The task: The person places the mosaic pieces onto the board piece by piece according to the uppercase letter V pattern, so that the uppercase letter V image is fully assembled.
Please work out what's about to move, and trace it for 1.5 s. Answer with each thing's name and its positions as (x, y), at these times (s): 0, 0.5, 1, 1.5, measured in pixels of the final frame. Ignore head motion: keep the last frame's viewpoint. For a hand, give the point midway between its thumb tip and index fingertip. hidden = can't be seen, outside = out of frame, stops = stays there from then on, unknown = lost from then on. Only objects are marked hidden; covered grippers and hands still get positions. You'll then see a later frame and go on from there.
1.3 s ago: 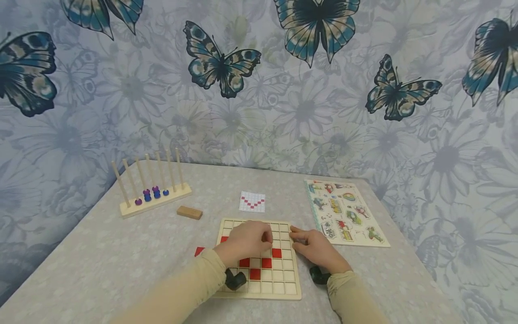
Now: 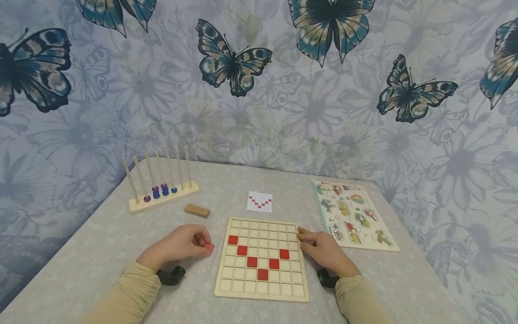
red square mosaic tile: (209, 248) (206, 243) (203, 236) (254, 236)
left hand: (203, 249) (199, 238) (200, 231) (248, 230)

